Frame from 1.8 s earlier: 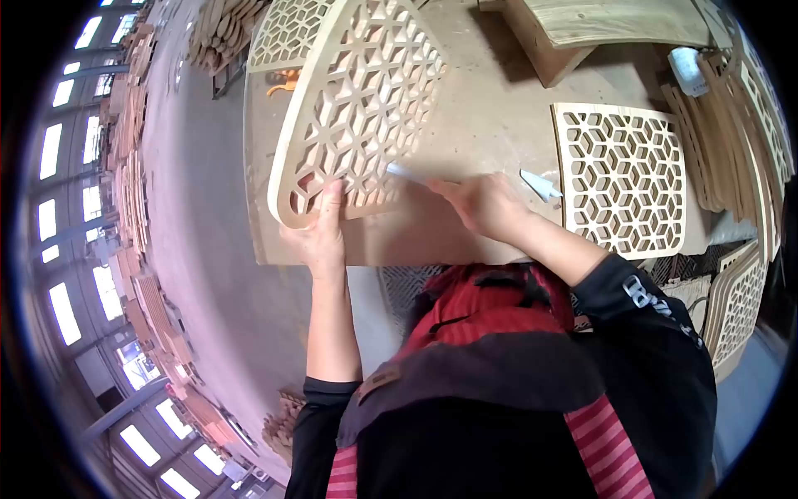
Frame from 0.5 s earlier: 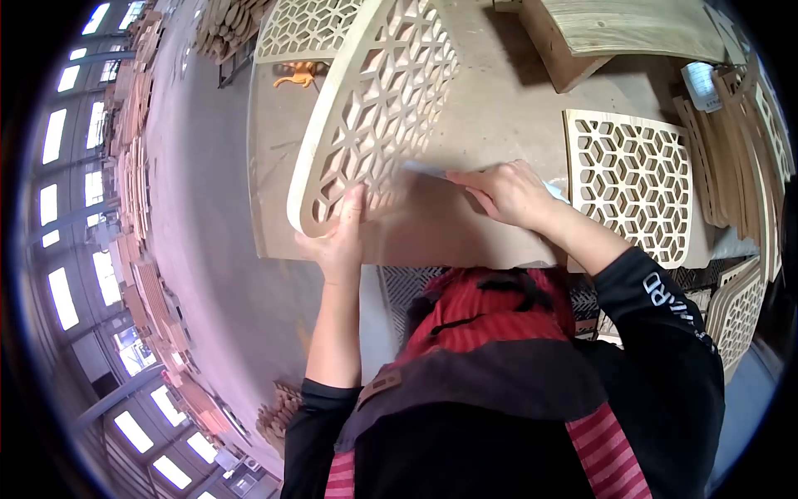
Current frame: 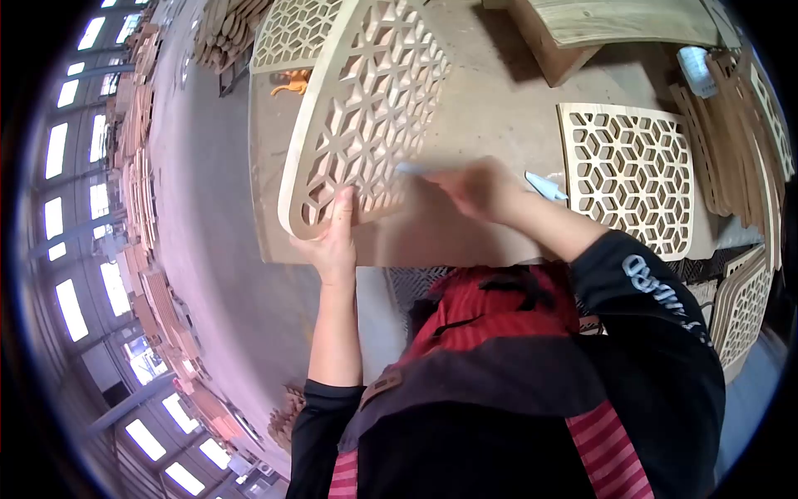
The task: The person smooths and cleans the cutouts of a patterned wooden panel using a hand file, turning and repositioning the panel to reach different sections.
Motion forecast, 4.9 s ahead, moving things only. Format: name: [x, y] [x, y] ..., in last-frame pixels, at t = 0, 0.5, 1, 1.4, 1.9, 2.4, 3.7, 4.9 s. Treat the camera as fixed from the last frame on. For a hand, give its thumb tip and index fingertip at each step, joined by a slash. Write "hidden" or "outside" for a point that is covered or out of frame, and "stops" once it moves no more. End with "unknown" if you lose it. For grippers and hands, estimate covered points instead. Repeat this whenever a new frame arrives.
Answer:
hand file with pale blue blade: [430, 176] [415, 177] [414, 182] [413, 181] [424, 188] [435, 192] [440, 187] [404, 189]
right hand: [447, 186]/[426, 174] [426, 187]/[398, 171] [430, 195]/[407, 174] [422, 192]/[409, 170] [435, 199]/[419, 186] [449, 203]/[433, 191] [475, 213]/[455, 197] [409, 194]/[402, 188]

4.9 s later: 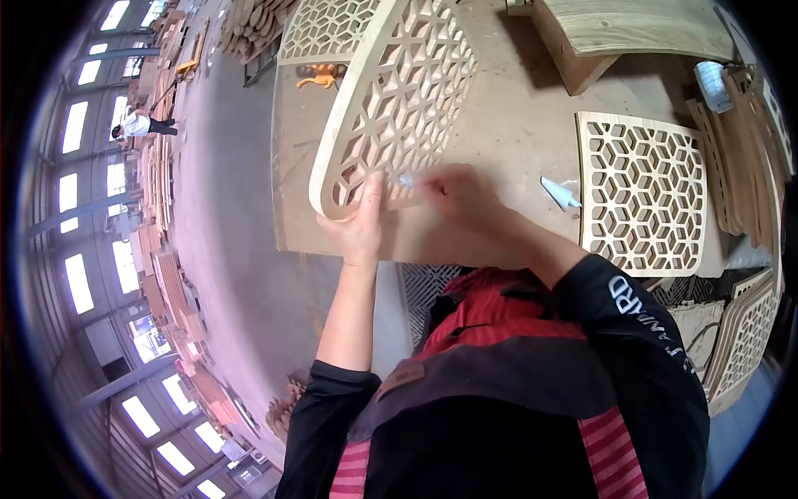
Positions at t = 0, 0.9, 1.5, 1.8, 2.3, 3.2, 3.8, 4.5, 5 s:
wooden lattice panel with rounded corner: [397, 105] [394, 95] [400, 101] [407, 100] [400, 98] [388, 92] [404, 85] [396, 89] [393, 91]
hand file with pale blue blade: [421, 185] [419, 181] [442, 197] [428, 188] [449, 192] [427, 183] [422, 187] [436, 188] [422, 182]
left hand: [378, 174]/[351, 160] [379, 175]/[364, 163] [382, 174]/[360, 161] [387, 175]/[363, 161] [377, 174]/[352, 159] [372, 168]/[357, 160] [394, 181]/[385, 179] [383, 178]/[373, 171] [382, 175]/[361, 162]
right hand: [426, 190]/[420, 183] [424, 182]/[420, 181] [458, 207]/[453, 202] [436, 193]/[434, 191] [463, 198]/[458, 195] [451, 196]/[446, 189] [429, 194]/[423, 191] [450, 200]/[449, 194] [428, 192]/[427, 191]

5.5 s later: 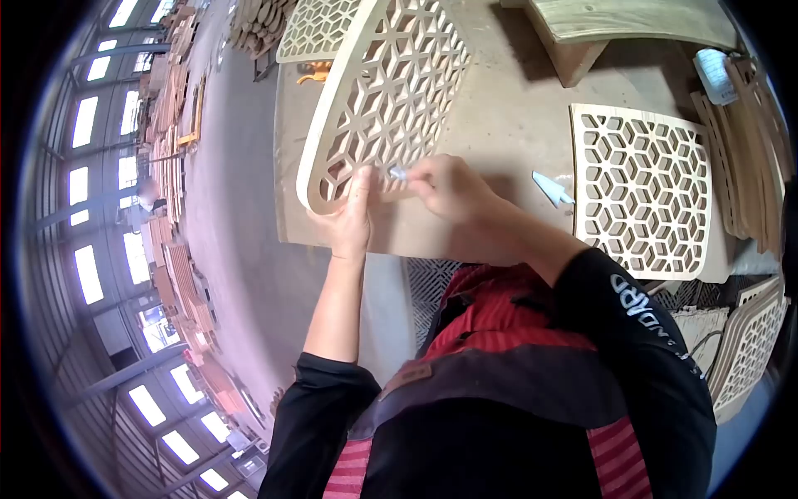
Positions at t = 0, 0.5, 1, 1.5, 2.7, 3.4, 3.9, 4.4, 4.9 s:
wooden lattice panel with rounded corner: [384, 97] [377, 89] [359, 90] [330, 98] [335, 79] [375, 69] [362, 91] [388, 82] [385, 83]
hand file with pale blue blade: [409, 176] [424, 188] [434, 196] [422, 207] [396, 202] [471, 191] [433, 179] [426, 165] [430, 172]
left hand: [363, 169]/[339, 154] [337, 158]/[312, 146] [318, 141]/[307, 129] [294, 128]/[282, 112] [281, 53]/[285, 54] [311, 120]/[312, 105] [309, 106]/[304, 57] [367, 75]/[341, 45] [366, 74]/[344, 49]
right hand: [414, 182]/[411, 175] [444, 203]/[443, 201] [461, 217]/[454, 203] [440, 233]/[437, 209] [430, 237]/[416, 208] [493, 215]/[486, 194] [447, 195]/[437, 177] [435, 179]/[427, 165] [447, 193]/[440, 179]

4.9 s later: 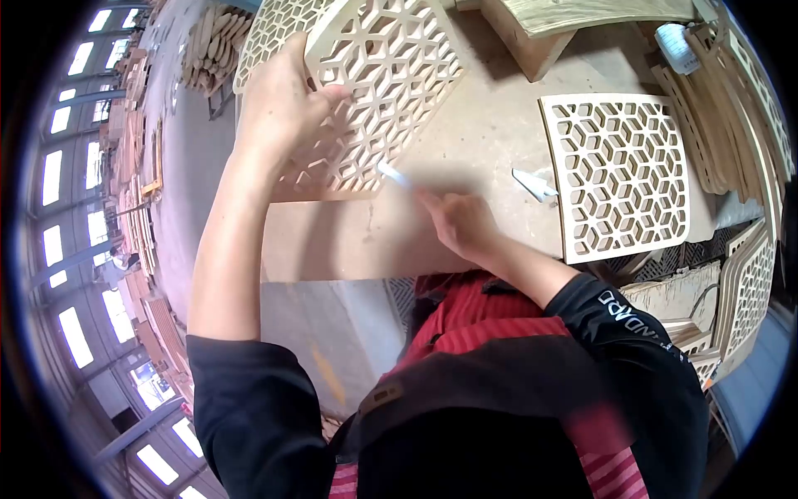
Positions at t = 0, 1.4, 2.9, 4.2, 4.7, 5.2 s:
hand file with pale blue blade: [411, 187] [391, 169] [404, 173] [407, 172] [398, 164] [471, 181]
left hand: [341, 89]/[314, 65] [333, 83]/[307, 58] [341, 74]/[315, 50] stops
right hand: [432, 205]/[422, 192] [404, 180]/[391, 161] [419, 189]/[414, 180] [418, 187]/[410, 177] [398, 165]/[386, 152] [489, 201]/[484, 179]

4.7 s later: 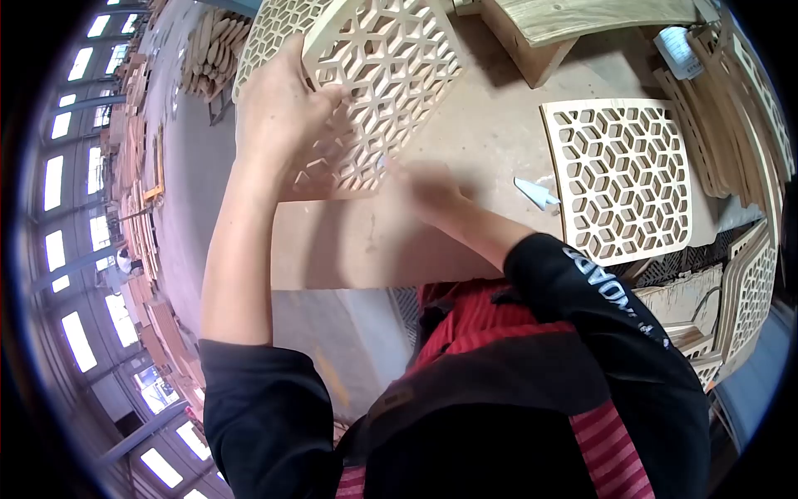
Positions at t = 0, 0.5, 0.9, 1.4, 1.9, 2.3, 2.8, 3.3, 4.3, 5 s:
wooden lattice panel with rounded corner: [364, 97] [355, 102] [314, 175] [295, 208] [288, 211] [285, 212] [267, 223] [273, 229] [286, 208] [293, 205]
hand file with pale blue blade: [399, 175] [473, 193] [451, 223] [376, 250] [359, 251] [354, 258] [373, 260] [366, 254] [350, 242] [355, 233]
left hand: [338, 87]/[313, 63] [337, 92]/[311, 61] [272, 191]/[257, 158] [276, 222]/[248, 208] [276, 229]/[246, 215] [280, 229]/[249, 222] [265, 250]/[254, 234] [269, 241]/[254, 225] [279, 231]/[250, 220] [282, 221]/[251, 214]
right hand: [399, 176]/[387, 162] [490, 212]/[485, 190] [477, 244]/[468, 221] [400, 263]/[393, 246] [377, 261]/[374, 259] [370, 271]/[367, 261] [384, 271]/[382, 256] [368, 249]/[370, 242] [362, 251]/[357, 240] [367, 242]/[352, 225]

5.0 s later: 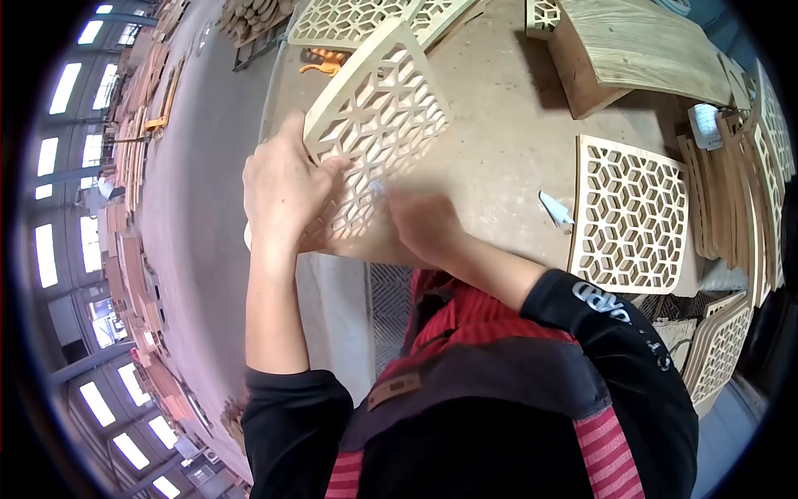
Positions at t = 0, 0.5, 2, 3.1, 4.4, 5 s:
wooden lattice panel with rounded corner: [359, 145] [356, 145] [353, 144] [354, 137] [365, 138] [349, 130]
hand file with pale blue blade: [390, 198] [388, 203] [402, 197] [402, 190] [405, 195] [485, 210]
left hand: [342, 157]/[311, 140] [335, 155]/[307, 142] [338, 155]/[306, 139] [336, 151]/[303, 136] [345, 155]/[311, 136] [320, 135]/[294, 111]
right hand: [400, 209]/[389, 190] [397, 218]/[397, 220] [409, 205]/[411, 206] [408, 196]/[412, 203] [413, 200]/[419, 210] [495, 229]/[494, 237]

